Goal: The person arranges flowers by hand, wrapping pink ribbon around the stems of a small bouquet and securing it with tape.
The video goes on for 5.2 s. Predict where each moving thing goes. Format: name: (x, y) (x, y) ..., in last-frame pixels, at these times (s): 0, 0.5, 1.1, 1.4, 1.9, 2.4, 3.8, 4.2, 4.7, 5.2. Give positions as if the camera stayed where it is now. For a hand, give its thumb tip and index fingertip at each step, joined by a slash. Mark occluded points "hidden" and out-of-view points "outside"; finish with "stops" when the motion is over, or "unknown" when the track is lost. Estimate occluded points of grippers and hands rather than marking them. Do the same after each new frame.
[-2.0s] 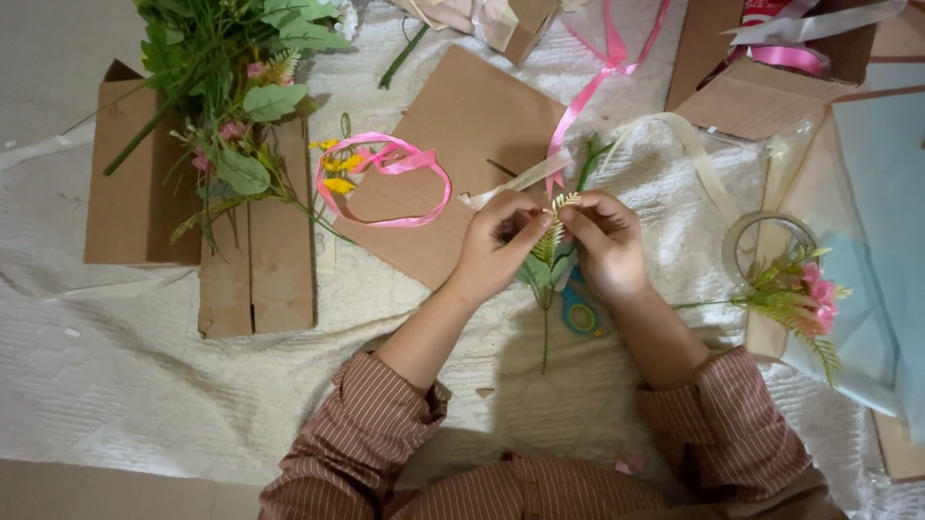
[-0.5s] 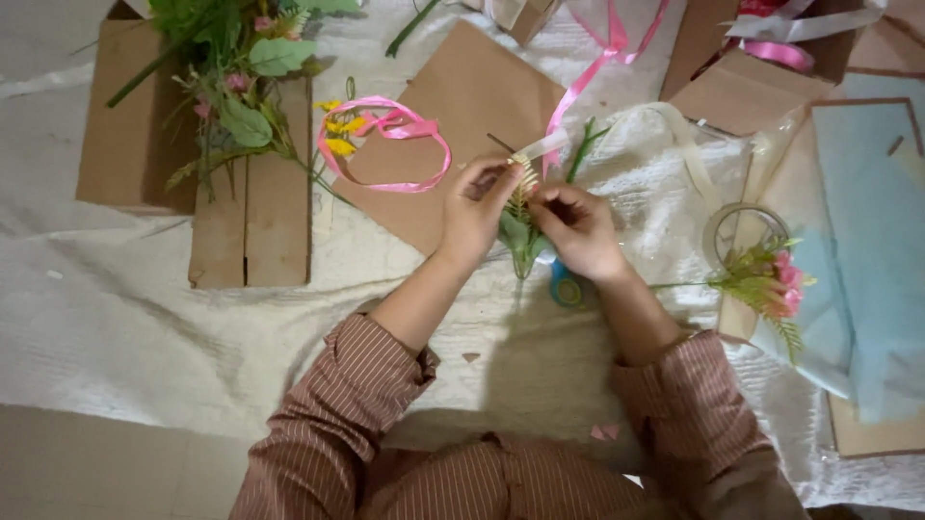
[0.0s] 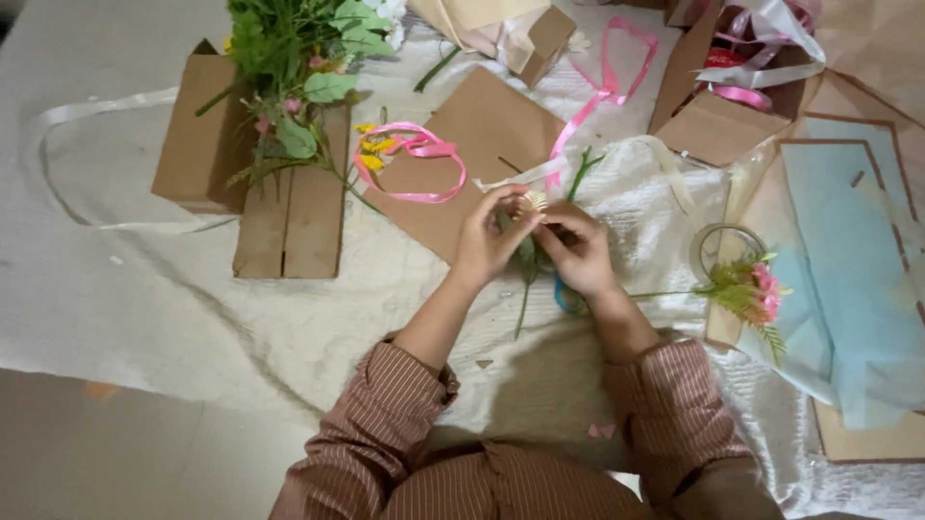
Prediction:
pink artificial flower sprig with green leaves: (529, 231) (557, 221) (560, 227) (546, 233) (533, 213) (523, 210) (544, 200) (548, 205) (550, 210) (545, 218)
left hand: (543, 216)/(528, 187) (558, 217)/(548, 196) (554, 240)/(549, 211) (548, 222)/(543, 213) (529, 205)/(524, 204) (517, 196)/(510, 194) (524, 206)/(510, 173) (538, 209)/(538, 196) (553, 234)/(552, 211) (556, 233)/(548, 216)
right hand: (527, 226)/(534, 219) (575, 207)/(570, 210) (544, 224)/(564, 205) (534, 239)/(554, 217) (538, 249)/(554, 258) (553, 256)/(550, 260) (562, 213)/(570, 193) (556, 219)/(574, 192) (553, 222)/(576, 186) (550, 223)/(573, 193)

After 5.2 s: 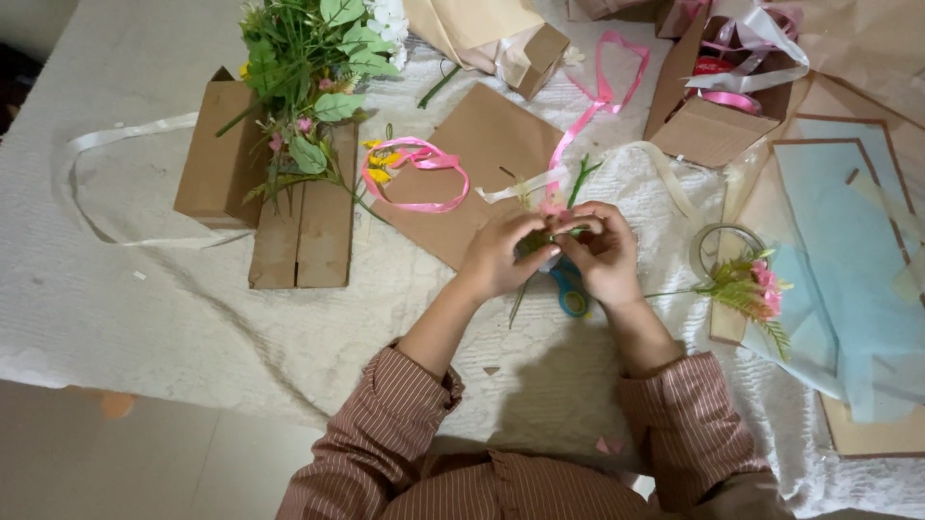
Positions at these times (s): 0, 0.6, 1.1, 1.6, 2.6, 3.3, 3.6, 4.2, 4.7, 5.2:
pink artificial flower sprig with green leaves: (546, 231) (547, 227) (547, 226) (545, 226) (546, 226) (545, 225) (546, 219) (546, 214) (543, 213) (546, 221)
left hand: (557, 246)/(549, 229) (551, 236)/(544, 226) (548, 231)/(547, 216) (550, 233)/(550, 211) (554, 232)/(552, 224) (542, 224)/(545, 210) (546, 225)/(542, 210) (539, 214)/(546, 216) (539, 211)/(544, 209) (551, 233)/(547, 222)
right hand: (551, 235)/(573, 206) (557, 230)/(563, 212) (551, 234)/(561, 209) (553, 234)/(550, 225) (547, 238)/(551, 225) (550, 222)/(555, 216) (553, 221)/(556, 214) (542, 233)/(548, 220) (551, 224)/(557, 213) (552, 228)/(555, 221)

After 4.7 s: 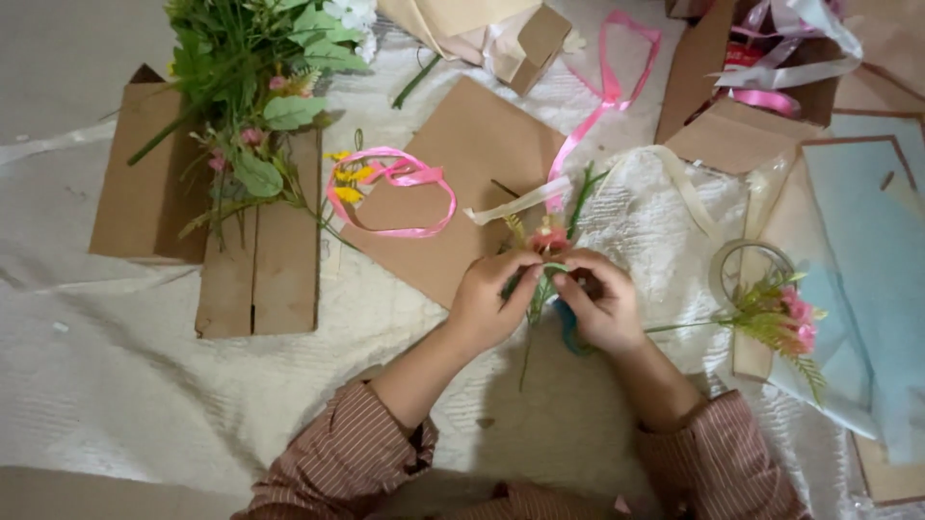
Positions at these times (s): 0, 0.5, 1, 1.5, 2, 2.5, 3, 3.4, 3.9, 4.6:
left hand: (540, 268)/(546, 265) (553, 286)/(548, 273) (544, 279)/(543, 269) (545, 279)/(546, 276) (546, 280)/(548, 267) (549, 277)/(551, 266) (551, 292)/(546, 272) (550, 289)/(545, 272) (540, 271)/(543, 258) (557, 282)/(552, 264)
right hand: (552, 275)/(560, 263) (554, 279)/(558, 273) (546, 284)/(555, 265) (543, 291)/(553, 267) (551, 282)/(556, 266) (550, 286)/(552, 276) (553, 283)/(549, 277) (554, 279)/(548, 278) (558, 279)/(560, 265) (561, 278)/(567, 256)

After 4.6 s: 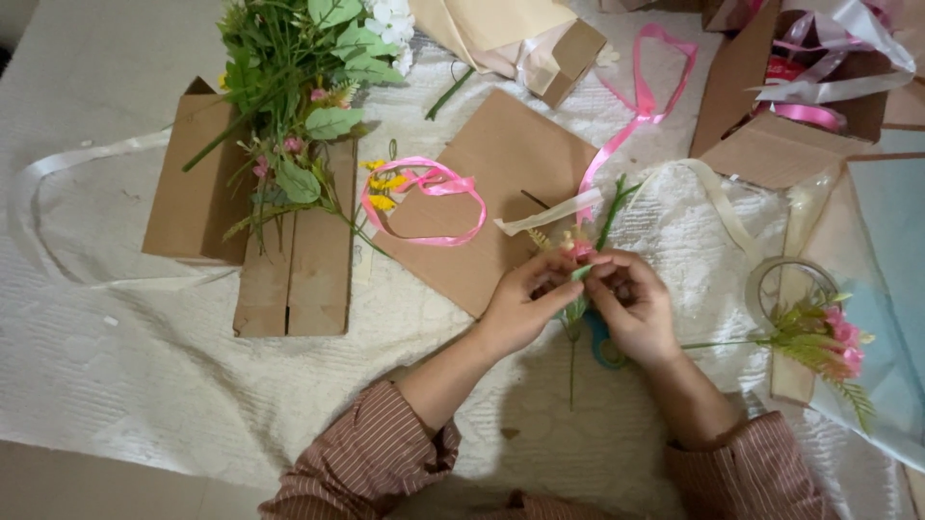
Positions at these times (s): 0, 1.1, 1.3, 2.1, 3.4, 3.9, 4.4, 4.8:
left hand: (583, 282)/(579, 265) (569, 291)/(576, 300) (567, 290)/(576, 301) (588, 297)/(575, 269) (590, 296)/(576, 273) (593, 301)/(583, 277) (580, 292)/(577, 277) (587, 292)/(577, 268)
right hand: (587, 279)/(593, 257) (585, 301)/(590, 284) (580, 299)/(585, 284) (588, 290)/(585, 274) (587, 282)/(588, 272) (588, 277)/(585, 272) (581, 295)/(586, 274) (584, 280)/(584, 273)

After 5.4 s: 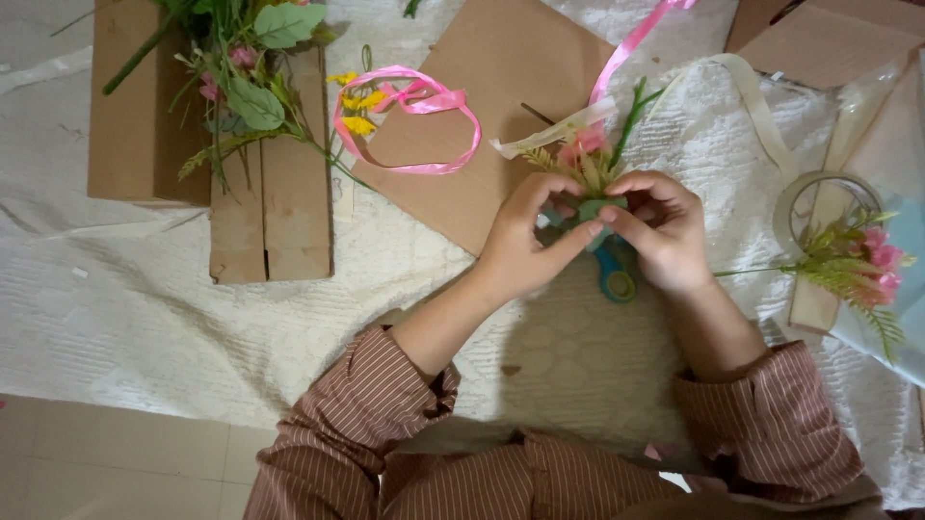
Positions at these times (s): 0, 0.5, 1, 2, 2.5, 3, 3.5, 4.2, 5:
pink artificial flower sprig with green leaves: (591, 181) (579, 178) (579, 180) (579, 196) stops
left hand: (599, 222)/(580, 189) (589, 217)/(585, 202) (607, 227)/(595, 199) (591, 216)/(590, 224) (593, 216)/(591, 222) stops
right hand: (603, 208)/(614, 190) (591, 220)/(606, 194) (601, 208)/(601, 206) (596, 219)/(596, 229) (581, 238)/(593, 226) (597, 226)/(595, 218) (592, 224)/(589, 219) (600, 224)/(593, 216) (609, 211)/(604, 231)

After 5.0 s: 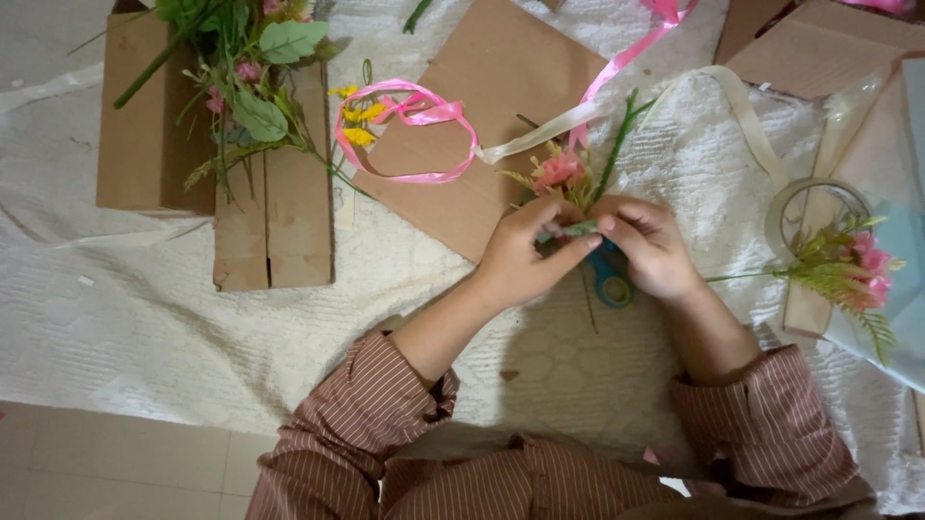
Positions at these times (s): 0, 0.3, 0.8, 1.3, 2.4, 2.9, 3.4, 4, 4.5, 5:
pink artificial flower sprig with green leaves: (569, 198) (571, 199) (571, 198) (569, 194) (557, 181) stops
left hand: (596, 237)/(584, 220) (592, 235)/(585, 226) (596, 247)/(586, 220) (596, 243)/(587, 215) (590, 233)/(574, 201) (572, 211)/(567, 197) (578, 218)/(573, 199) (584, 223)/(576, 197) (584, 224)/(579, 199) (575, 218)/(572, 198)
right hand: (603, 216)/(598, 236) (598, 212)/(599, 246) (590, 228)/(589, 227) (583, 239)/(586, 219) (577, 235)/(588, 209) (571, 242)/(583, 215) (571, 241)/(587, 201) (568, 231)/(564, 202) (572, 228)/(566, 200) (566, 237)/(564, 208)

